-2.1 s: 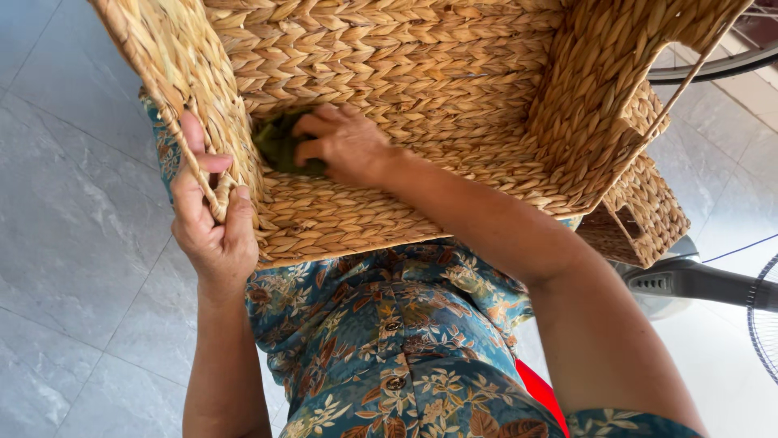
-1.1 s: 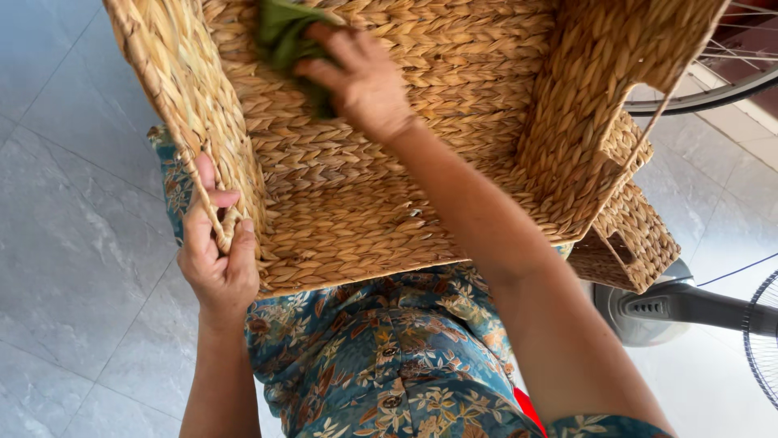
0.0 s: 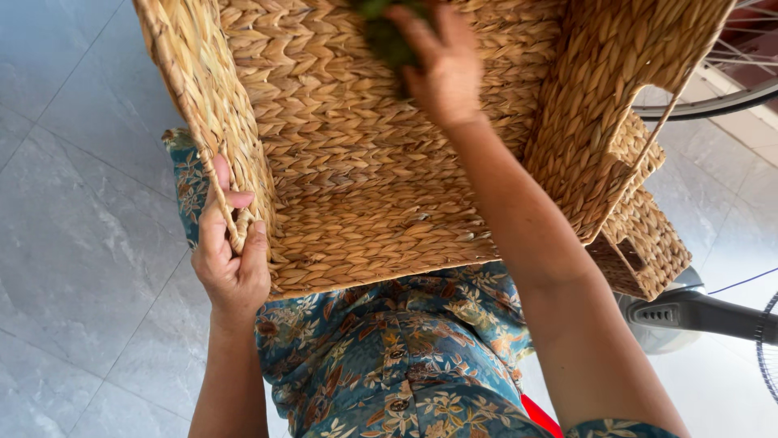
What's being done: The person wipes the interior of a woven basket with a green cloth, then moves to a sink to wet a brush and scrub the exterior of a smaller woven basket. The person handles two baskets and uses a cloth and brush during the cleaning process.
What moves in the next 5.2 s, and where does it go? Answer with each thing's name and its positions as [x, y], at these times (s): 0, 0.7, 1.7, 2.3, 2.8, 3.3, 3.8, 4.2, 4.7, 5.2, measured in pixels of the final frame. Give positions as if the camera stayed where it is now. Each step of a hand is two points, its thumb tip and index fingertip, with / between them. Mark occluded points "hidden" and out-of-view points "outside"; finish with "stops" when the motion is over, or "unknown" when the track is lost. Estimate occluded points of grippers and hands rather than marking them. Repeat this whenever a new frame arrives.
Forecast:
large woven basket: [401, 109] [398, 114] [416, 113] [401, 115] [414, 118] [419, 124] [424, 120] [423, 126] [427, 122] [413, 122]
green cloth: [395, 34] [357, 37] [264, 66] [407, 79] [382, 119] [386, 136] [389, 172] [452, 155] [425, 154] [410, 149]
right hand: [409, 66]/[395, 14] [384, 90]/[347, 48] [293, 119]/[254, 78] [409, 133]/[403, 102] [412, 146]/[394, 124] [402, 184]/[386, 152] [431, 189]/[405, 180] [476, 176]/[467, 149] [459, 172]/[437, 150] [411, 173]/[400, 140]

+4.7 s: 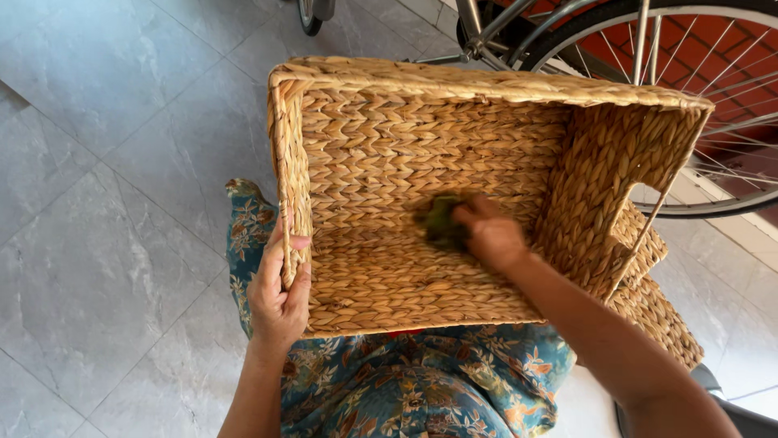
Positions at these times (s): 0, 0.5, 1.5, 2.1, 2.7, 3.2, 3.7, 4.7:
large woven basket: [456, 195] [445, 194] [436, 180] [443, 180] [437, 185] [447, 194] [428, 205] [435, 211]
green cloth: [445, 220] [432, 215] [414, 141] [416, 128] [518, 152] [321, 179] [489, 206] [485, 236]
right hand: [474, 240]/[456, 218] [431, 236]/[425, 207] [428, 159]/[413, 141] [405, 147]/[405, 108] [529, 155]/[537, 125] [324, 221]/[315, 178] [505, 221]/[512, 190] [516, 242]/[512, 225]

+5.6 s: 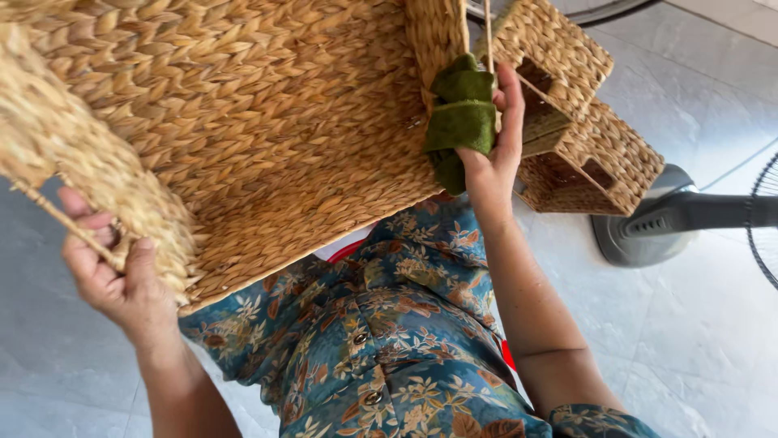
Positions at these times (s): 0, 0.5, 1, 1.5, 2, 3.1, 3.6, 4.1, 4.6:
large woven basket: [243, 116] [243, 102] outside [644, 20] [602, 15] outside stops
green cloth: [461, 122] [482, 129] [640, 127] [706, 155] [654, 142] [657, 136] [447, 97] [413, 111] [422, 171]
left hand: [144, 235]/[108, 222] [140, 234]/[110, 224] [147, 149]/[108, 107] [461, 5]/outside [425, 26]/[424, 21] [435, 71]/[435, 14] [373, 131]/[371, 91] [335, 155]/[356, 147] [310, 151]/[338, 166]
right hand: [460, 132]/[510, 68] [500, 110]/[502, 45] [693, 131]/[708, 70] [736, 170]/[763, 144] [679, 149]/[707, 138] [712, 142]/[720, 108] [488, 71]/[467, 45] [439, 84]/[414, 78] [431, 140]/[414, 150]

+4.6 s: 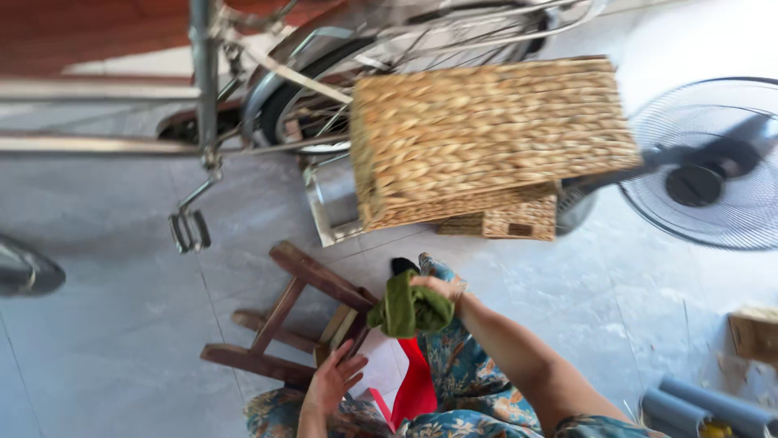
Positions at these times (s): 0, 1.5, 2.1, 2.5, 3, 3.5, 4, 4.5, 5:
green cloth: [411, 305] [659, 388] outside outside outside outside outside outside outside
left hand: [335, 346]/[354, 335] outside/[737, 345] outside/[772, 368] [773, 260]/[749, 263] outside outside outside outside outside
right hand: [405, 283]/[396, 291] [696, 386]/[662, 360] outside outside outside outside outside outside outside

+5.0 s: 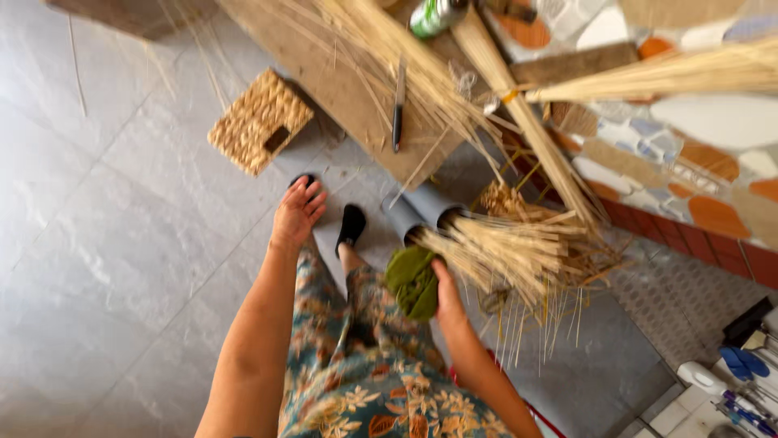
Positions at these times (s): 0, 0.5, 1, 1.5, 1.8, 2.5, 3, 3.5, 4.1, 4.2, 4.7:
green cloth: [412, 282] [382, 274] [384, 262] [394, 273] [410, 311] outside outside outside outside outside outside
small woven basket: [259, 122] [259, 122] [234, 124] [212, 167] [236, 130] [439, 365] outside outside outside outside outside
left hand: [300, 185]/[306, 175] [271, 147]/[281, 164] [208, 140]/[219, 139] [171, 157]/[183, 162] [225, 149]/[215, 170] outside outside outside outside outside outside
right hand: [436, 258]/[420, 254] [402, 252]/[388, 253] [404, 243]/[391, 243] [425, 256]/[409, 250] [443, 304]/[431, 288] outside outside outside outside outside outside

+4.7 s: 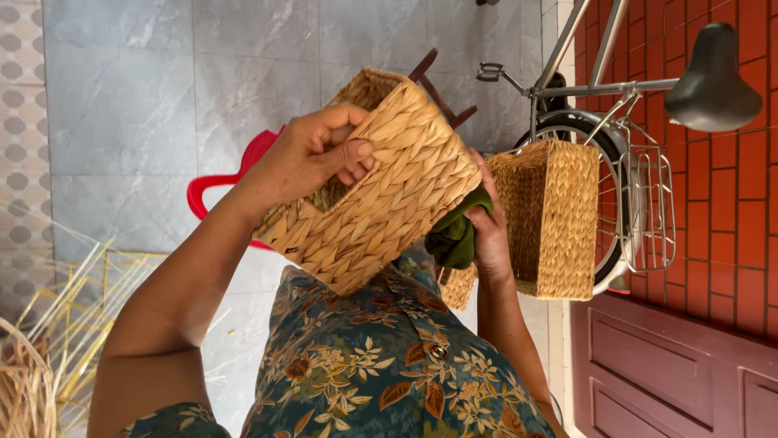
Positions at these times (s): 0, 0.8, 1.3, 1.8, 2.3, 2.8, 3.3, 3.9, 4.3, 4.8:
green cloth: [456, 229] outside outside outside outside outside outside outside outside hidden
small woven basket: [371, 183] outside outside outside outside outside outside outside outside outside
left hand: [367, 142]/[377, 134] outside outside outside outside outside outside outside outside outside
right hand: [470, 206]/[473, 158] outside outside outside outside outside outside outside outside outside

